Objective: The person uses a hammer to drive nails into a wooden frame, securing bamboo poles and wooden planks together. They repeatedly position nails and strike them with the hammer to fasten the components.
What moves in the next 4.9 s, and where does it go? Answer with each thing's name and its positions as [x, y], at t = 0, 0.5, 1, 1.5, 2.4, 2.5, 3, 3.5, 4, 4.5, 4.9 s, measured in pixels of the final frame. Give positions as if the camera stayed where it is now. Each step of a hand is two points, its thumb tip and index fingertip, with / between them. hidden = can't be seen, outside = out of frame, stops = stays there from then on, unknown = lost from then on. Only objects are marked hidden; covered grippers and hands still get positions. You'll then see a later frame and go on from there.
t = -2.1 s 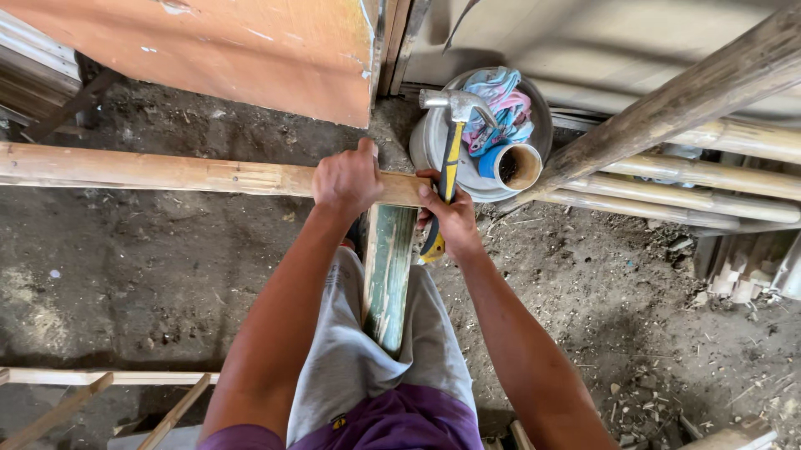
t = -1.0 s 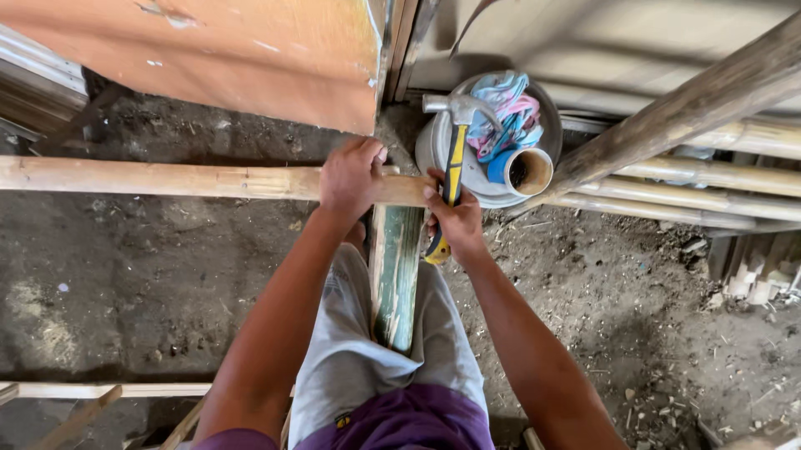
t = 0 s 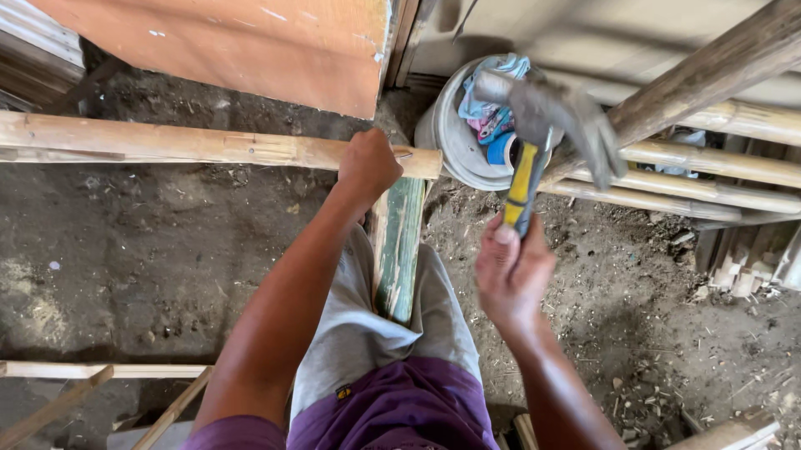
claw hammer with yellow and black handle: [523, 185] [456, 181] [474, 202] [461, 203] [475, 184] [490, 168] [457, 142] [458, 139] [462, 140] [461, 145] [458, 189]
pale bamboo ladder-like frame: [219, 149] [219, 149] [219, 149] [219, 149] [219, 149] [219, 149] [236, 148] [241, 149] [237, 150] [237, 160] [224, 157]
small metal nail: [403, 155] [405, 151] [403, 125] [408, 136] [416, 154] stops
left hand: [395, 164]/[382, 153] [394, 158]/[385, 151] [411, 132]/[407, 138] [410, 151]/[409, 151] [409, 154]/[413, 148] [400, 165]/[410, 144] [380, 178]/[391, 155] [374, 177]/[389, 147] [373, 173]/[378, 157] [372, 172]/[385, 158] [376, 178]/[386, 156]
right hand: [481, 216]/[476, 220] [466, 209]/[470, 221] [474, 229]/[468, 242] [471, 230]/[464, 236] [473, 219]/[483, 222] [470, 210]/[475, 212] [430, 172]/[441, 160] [432, 164]/[437, 160] [434, 161]/[440, 153] [434, 161]/[440, 156] [453, 202]/[461, 194]

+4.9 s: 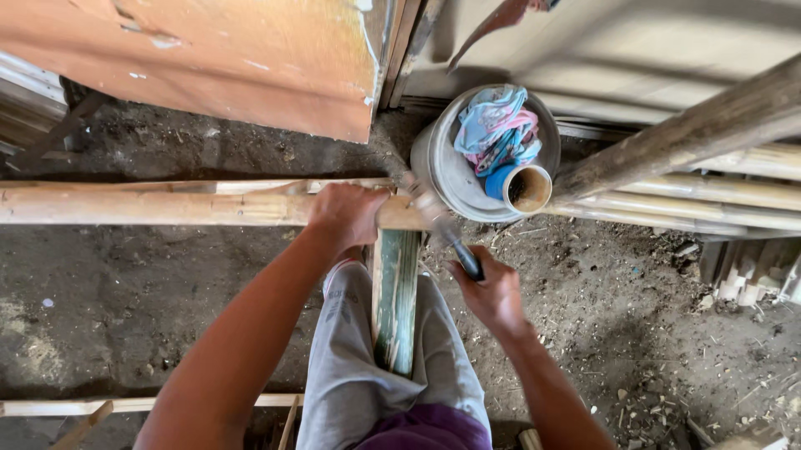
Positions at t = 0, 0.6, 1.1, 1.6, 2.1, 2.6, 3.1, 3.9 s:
claw hammer with yellow and black handle: [456, 244] [459, 269] [463, 264] [572, 256] [505, 258] [465, 251] [478, 260] [551, 262]
left hand: [370, 229]/[379, 206] [368, 226]/[378, 204] [372, 226]/[382, 200] [368, 221]/[376, 205] [367, 223]/[381, 199] [372, 219]/[378, 198] [365, 220]/[362, 200] [497, 204]/[498, 202]
right hand: [450, 258]/[458, 248] [483, 289]/[480, 261] [491, 285]/[491, 257] [538, 314]/[520, 305] [490, 290]/[490, 291] [476, 287]/[480, 291] [471, 298]/[474, 294] [544, 283]/[525, 300]

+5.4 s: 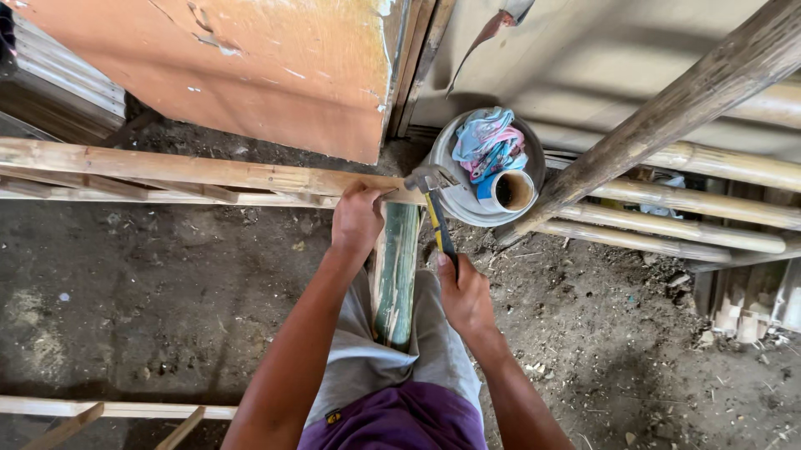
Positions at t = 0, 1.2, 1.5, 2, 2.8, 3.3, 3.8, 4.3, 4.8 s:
claw hammer with yellow and black handle: [441, 229] [448, 228] [448, 223] [462, 212] [557, 232] [436, 234] [441, 199] [431, 223] [452, 215]
small metal nail: [388, 193] [408, 173] [404, 176] [398, 180] [398, 186] stops
left hand: [376, 200]/[386, 190] [410, 169]/[405, 170] [397, 174]/[397, 176] [398, 182]/[402, 181] [402, 199]/[394, 164] [389, 204]/[391, 170] [387, 203]/[382, 165] stops
right hand: [442, 257]/[446, 271] [448, 249]/[450, 267] [450, 244]/[453, 268] [462, 253]/[462, 270] [501, 270]/[482, 265] [450, 255]/[457, 261] [447, 246]/[453, 247] [444, 249]/[452, 257] [452, 242]/[460, 254]

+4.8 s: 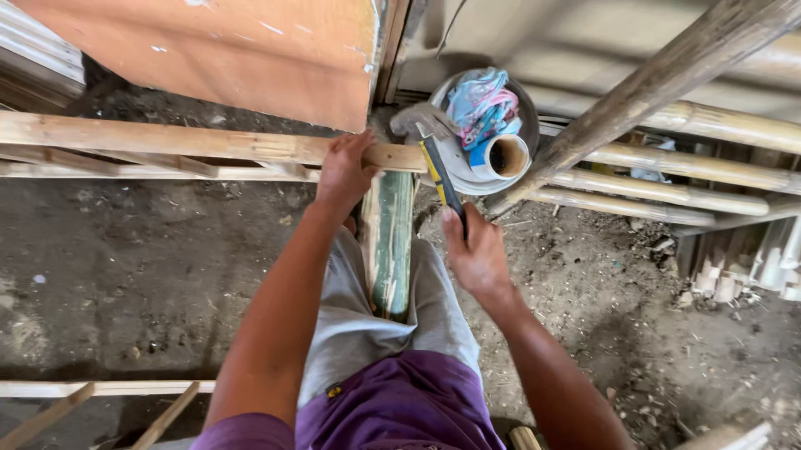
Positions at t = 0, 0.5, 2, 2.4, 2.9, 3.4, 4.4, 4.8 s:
claw hammer with yellow and black handle: [442, 181] [497, 195] [442, 201] [440, 204] [427, 205] [442, 202] [450, 198] [432, 201]
left hand: [374, 171]/[368, 129] [451, 161]/[451, 135] [376, 159]/[378, 157] [374, 169]/[376, 171] [375, 184]/[378, 177] [385, 168]/[378, 165] [381, 152]/[394, 148] [389, 154]/[396, 155]
right hand: [442, 209]/[449, 222] [496, 215]/[483, 238] [449, 227]/[448, 248] [447, 227]/[447, 250] [446, 239]/[447, 245] [441, 226]/[448, 238] [455, 228]/[454, 253] [445, 235]/[450, 244]

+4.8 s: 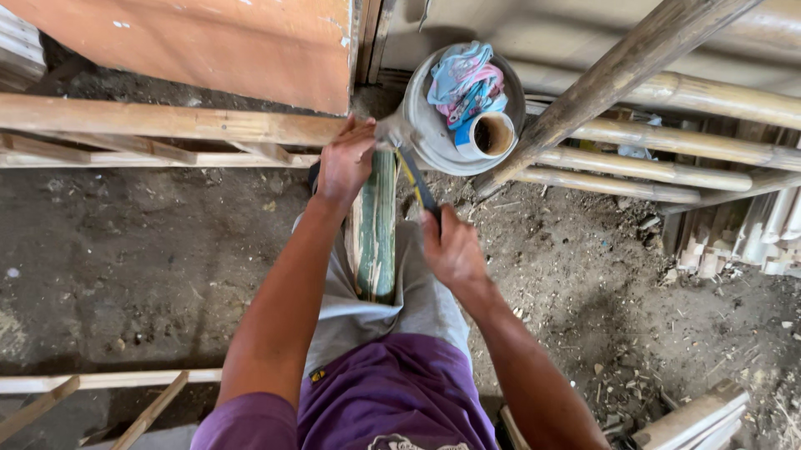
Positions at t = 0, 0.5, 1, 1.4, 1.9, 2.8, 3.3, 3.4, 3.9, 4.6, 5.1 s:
claw hammer with yellow and black handle: [419, 188] [461, 172] [528, 248] [485, 237] [413, 186] [531, 184] [540, 190] [538, 190] [544, 188] [577, 387] outside
few small metal nails: hidden hidden hidden hidden hidden hidden hidden hidden [502, 135] [469, 267] outside
left hand: [375, 140]/[382, 142] [372, 153]/[373, 119] [368, 159]/[368, 121] [369, 166]/[367, 128] [364, 153]/[362, 109] [488, 155]/[488, 155] [475, 152]/[476, 153] [479, 145]/[480, 146] [503, 119]/[498, 118] [477, 276]/[481, 285] outside
right hand: [434, 222]/[439, 231] [451, 219]/[454, 220] [440, 226]/[446, 217] [451, 237]/[454, 225] [420, 214]/[432, 222] [528, 202]/[515, 226] [535, 206]/[520, 226] [534, 206]/[518, 222] [539, 205]/[524, 224] [599, 445]/outside outside

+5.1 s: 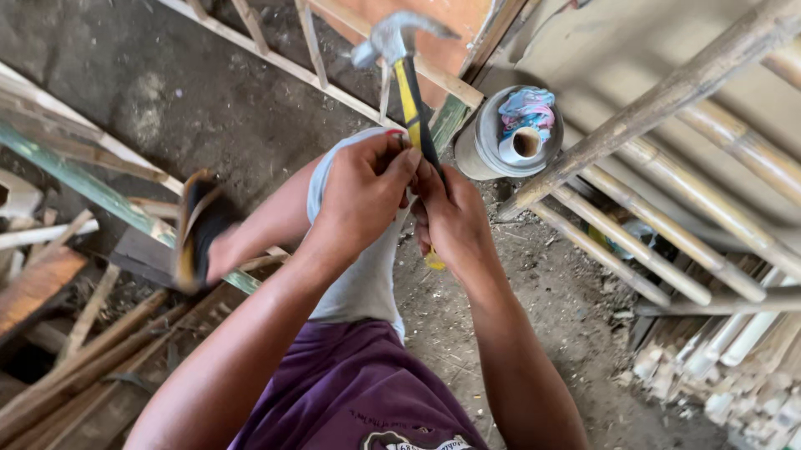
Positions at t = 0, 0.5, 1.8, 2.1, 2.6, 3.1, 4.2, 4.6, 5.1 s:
claw hammer with yellow and black handle: [413, 119] [310, 121] [391, 254] [390, 247] [388, 244] [397, 255] [387, 255] stops
wide green bamboo pole: [444, 125] [444, 125] [380, 225] [384, 219] [382, 214] [385, 211] [388, 201] [389, 206] [396, 189]
bamboo frame with green rail: [88, 169] [88, 169] [88, 169] [213, 217] [229, 205] [230, 203] [199, 171] [223, 184] [265, 188]
few small metal nails: [403, 141] [298, 144] hidden hidden hidden hidden hidden hidden hidden
left hand: [412, 155]/[415, 173] [305, 147]/[316, 159] [334, 287]/[331, 283] [325, 294]/[323, 284] [343, 270]/[335, 267] [344, 270]/[338, 267] [354, 253]/[351, 242] [361, 245]/[358, 233] [369, 228]/[367, 221]
right hand: [428, 172]/[418, 195] [317, 143]/[313, 167] [372, 263]/[373, 274] [370, 256]/[373, 265] stops

